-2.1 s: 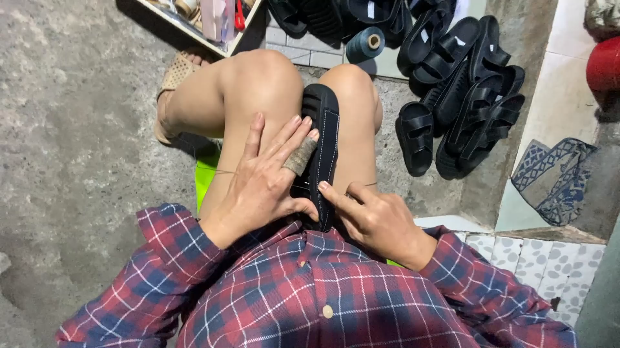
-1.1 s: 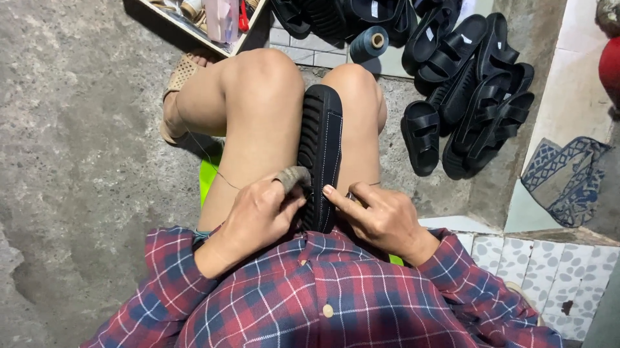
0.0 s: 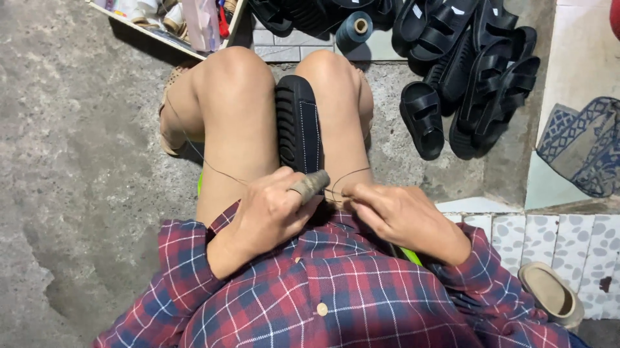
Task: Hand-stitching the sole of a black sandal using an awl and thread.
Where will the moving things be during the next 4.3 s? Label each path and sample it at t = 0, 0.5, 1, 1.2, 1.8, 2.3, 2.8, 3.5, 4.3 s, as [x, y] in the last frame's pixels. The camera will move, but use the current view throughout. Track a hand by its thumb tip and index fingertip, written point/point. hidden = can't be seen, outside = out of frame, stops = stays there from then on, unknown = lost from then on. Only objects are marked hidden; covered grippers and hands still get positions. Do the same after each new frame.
wooden-handled stitching awl: [343, 200] [341, 203] [433, 201] [344, 198] [344, 166] [382, 165] [338, 186] [357, 185] [337, 182]
strand of stitching thread: [331, 191] [320, 193] [328, 191] [318, 183] [311, 184] [333, 174] [346, 147] [346, 147] [300, 184]
left hand: [322, 195]/[307, 199] [298, 214]/[283, 218] [276, 200]/[284, 207] [276, 156]/[287, 176] [306, 2]/[307, 51] [266, 0]/[252, 44] [304, 207]/[261, 182] [312, 204]/[268, 179] [276, 201]/[268, 203]
right hand: [355, 206]/[354, 206] [341, 210]/[339, 212] [443, 222]/[414, 181] [333, 199]/[326, 185] [321, 190]/[326, 187] [371, 147]/[359, 141] [346, 196]/[321, 174] [349, 197]/[317, 174] [331, 189]/[311, 176]

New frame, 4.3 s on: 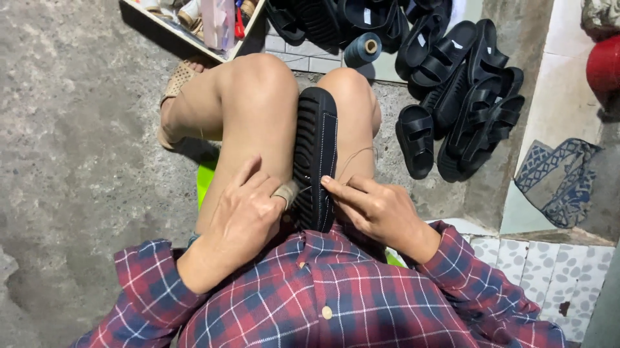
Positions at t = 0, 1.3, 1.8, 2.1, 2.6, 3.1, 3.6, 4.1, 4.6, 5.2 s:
wooden-handled stitching awl: [347, 191] [368, 210] [360, 205] [359, 204] [371, 205] [349, 205] [350, 213] [350, 210] [419, 214] [351, 179]
strand of stitching thread: [304, 189] [338, 186] [336, 187] [336, 187] [336, 187] [329, 191] [329, 192] [328, 191] [334, 191] [322, 175]
left hand: [284, 204]/[277, 205] [269, 162]/[252, 180] [298, 169]/[262, 195] [299, 169]/[262, 193] [281, 186]/[232, 196] [282, 188]/[236, 201] [280, 197]/[237, 204] [277, 197]/[241, 205] [278, 166]/[290, 191] [316, 16]/[318, 58]
right hand: [340, 197]/[322, 183] [377, 220]/[354, 208] [362, 213]/[351, 211] [358, 210]/[358, 215] [377, 213]/[365, 210] [353, 212]/[351, 215] [353, 221]/[354, 226] [355, 221]/[344, 219] [407, 223]/[398, 182] [328, 206]/[330, 203]

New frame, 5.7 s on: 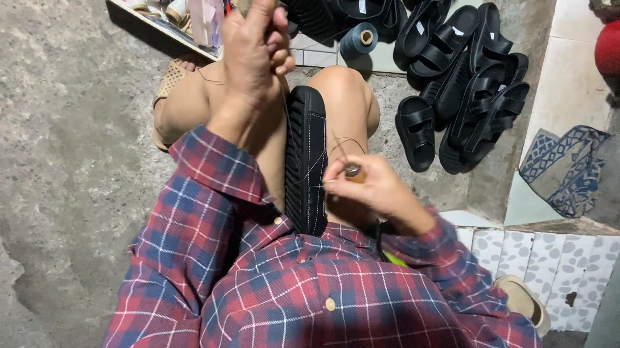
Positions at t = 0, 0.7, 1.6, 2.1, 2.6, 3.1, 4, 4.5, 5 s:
wooden-handled stitching awl: [352, 170] [339, 195] [347, 187] [336, 186] [339, 186] [351, 183] [345, 197] [536, 264] [344, 207]
strand of stitching thread: [314, 172] [200, 107] [200, 107] [200, 107] [212, 165] [324, 183] [329, 182] [330, 189] [318, 184]
left hand: outside/[281, 25] [300, 215]/[297, 116] [307, 208]/[293, 125] [285, 202]/[286, 149] [283, 192]/[293, 186] [286, 188]/[265, 192] [291, 176]/[261, 182] [272, 214]/[240, 216] [297, 136]/[304, 155]
right hand: [328, 188]/[329, 185] [346, 204]/[323, 183] [334, 203]/[315, 179] [328, 196]/[309, 178] [327, 194]/[312, 181] [378, 206]/[347, 182] [350, 208]/[335, 196] [564, 281]/[557, 251] [329, 209]/[328, 204]

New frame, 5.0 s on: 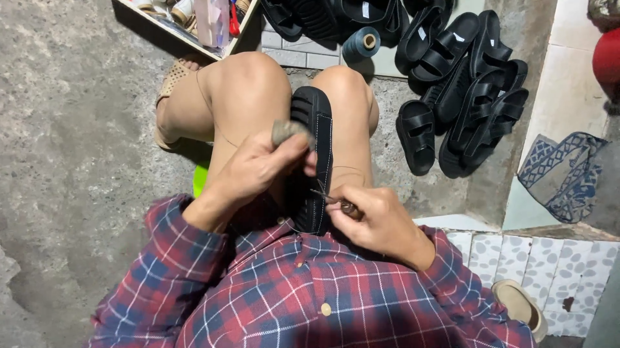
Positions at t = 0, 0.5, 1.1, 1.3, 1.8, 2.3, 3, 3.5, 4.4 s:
wooden-handled stitching awl: [347, 207] [349, 166] [381, 187] [348, 192] [347, 189] [351, 180] [344, 186] [337, 179] [343, 174]
strand of stitching thread: [322, 184] [306, 179] [335, 183] [210, 118] [210, 118] [210, 118] [210, 118] [210, 118] [220, 155]
left hand: [304, 135]/[310, 154] outside/[322, 35] [219, 92]/[204, 71] [306, 187]/[296, 134] [317, 203]/[272, 177] [317, 197]/[274, 175] [318, 205]/[275, 179] [318, 203]/[292, 148] [296, 184]/[279, 183]
right hand: [332, 208]/[332, 204] [323, 188]/[329, 187] [387, 181]/[378, 154] [352, 198]/[330, 175] [352, 195]/[328, 172] [341, 190]/[321, 170] [353, 191]/[325, 171] [328, 185]/[317, 170] [335, 185]/[318, 172]

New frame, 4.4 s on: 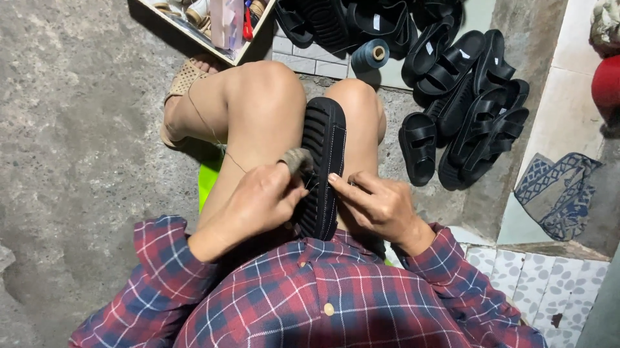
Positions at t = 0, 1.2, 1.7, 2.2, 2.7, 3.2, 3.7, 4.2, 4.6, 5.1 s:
wooden-handled stitching awl: [353, 184] [356, 207] [357, 226] [379, 210] [367, 180] [376, 187] [357, 195] [371, 189] [353, 181] [353, 182]
strand of stitching thread: [231, 158] [342, 188] [336, 196] [338, 193] [333, 187] [350, 160] [356, 154] [356, 154] [356, 154] [238, 160]
left hand: [305, 191]/[288, 188] [322, 208]/[311, 216] [317, 214]/[320, 195] [309, 172]/[323, 171] [370, 10]/[355, 53] [270, 13]/[244, 38] [318, 199]/[292, 158] [329, 200]/[295, 152] [328, 197]/[295, 148] [308, 207]/[318, 199]
right hand: [344, 193]/[329, 180] [357, 218]/[347, 210] [365, 233]/[352, 232] [359, 215]/[368, 190] [340, 197]/[342, 197] [367, 188]/[356, 162] [360, 199]/[339, 174] [358, 200]/[338, 174] [345, 189]/[330, 171] [346, 190]/[332, 179]

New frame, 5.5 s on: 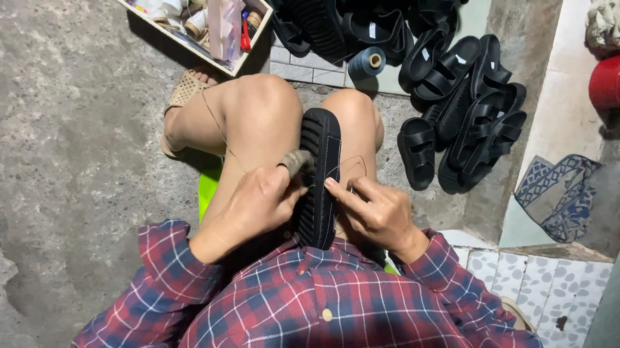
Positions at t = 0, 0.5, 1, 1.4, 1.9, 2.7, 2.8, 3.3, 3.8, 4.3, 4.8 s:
wooden-handled stitching awl: [353, 189] [355, 190] [381, 220] [366, 208] [358, 208] [358, 206] [357, 206] [355, 208] [538, 262] [355, 205] [352, 184]
strand of stitching thread: [238, 164] [312, 189] [343, 191] [341, 190] [343, 190] [338, 188] [337, 187] [337, 189] [346, 193] [330, 189] [326, 166]
left hand: [298, 192]/[279, 190] [317, 196]/[310, 192] [291, 181]/[284, 168] [286, 177]/[304, 142] [298, 193]/[304, 174] [286, 207]/[277, 211] [284, 207]/[276, 210] [287, 204]/[277, 208] [301, 183]/[317, 192] [315, 94]/[325, 120] [327, 5]/[331, 45]
right hand: [344, 198]/[326, 185] [345, 197]/[327, 181] [414, 215]/[399, 193] [372, 219]/[364, 212] [363, 219]/[354, 216] [366, 219]/[363, 219] [362, 216]/[361, 217] [357, 218]/[355, 219] [568, 267]/[559, 225] [335, 211]/[337, 212] [330, 188]/[332, 190]

